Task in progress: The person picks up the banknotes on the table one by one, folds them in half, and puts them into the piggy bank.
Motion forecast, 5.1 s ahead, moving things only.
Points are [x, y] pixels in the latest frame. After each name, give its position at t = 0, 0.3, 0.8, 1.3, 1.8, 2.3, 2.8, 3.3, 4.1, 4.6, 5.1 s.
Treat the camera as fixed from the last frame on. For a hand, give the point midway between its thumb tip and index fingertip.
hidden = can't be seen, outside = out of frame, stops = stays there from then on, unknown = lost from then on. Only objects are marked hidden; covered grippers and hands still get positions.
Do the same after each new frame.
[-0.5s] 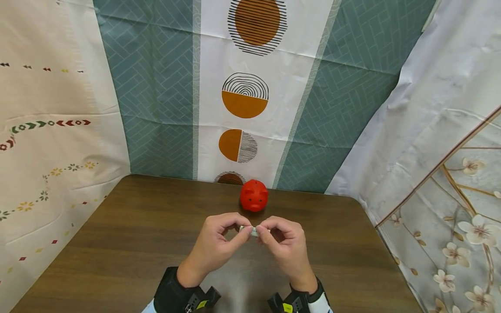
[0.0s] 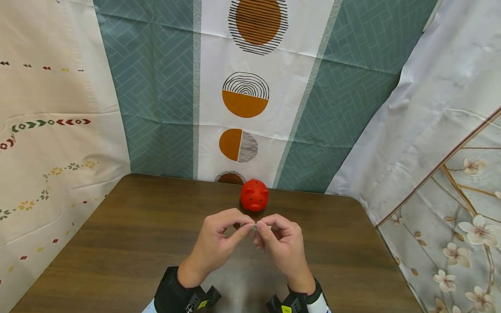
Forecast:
folded pale green banknote: [256, 227] [257, 226] [257, 226] [256, 224] [255, 220] [255, 224] [255, 224] [253, 224] [254, 228] [253, 220] [260, 186]
left hand: [252, 228] [252, 227] [252, 227] [248, 225] [245, 218] [244, 226] [245, 227] [246, 223] [249, 226] [249, 218] [244, 194]
right hand: [256, 228] [256, 227] [255, 227] [259, 224] [262, 222] [263, 226] [262, 224] [259, 225] [255, 227] [254, 219] [262, 187]

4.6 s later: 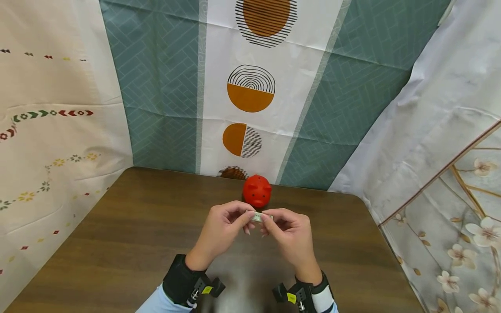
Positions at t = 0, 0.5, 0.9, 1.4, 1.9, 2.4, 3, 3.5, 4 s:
folded pale green banknote: [258, 217] [265, 183] [265, 173] [261, 175] [261, 177] [262, 179] [260, 178] hidden hidden
left hand: [253, 216] [247, 191] [254, 185] stops
right hand: [259, 217] [267, 183] [267, 170] [263, 171] [263, 175] [263, 177] [258, 177] stops

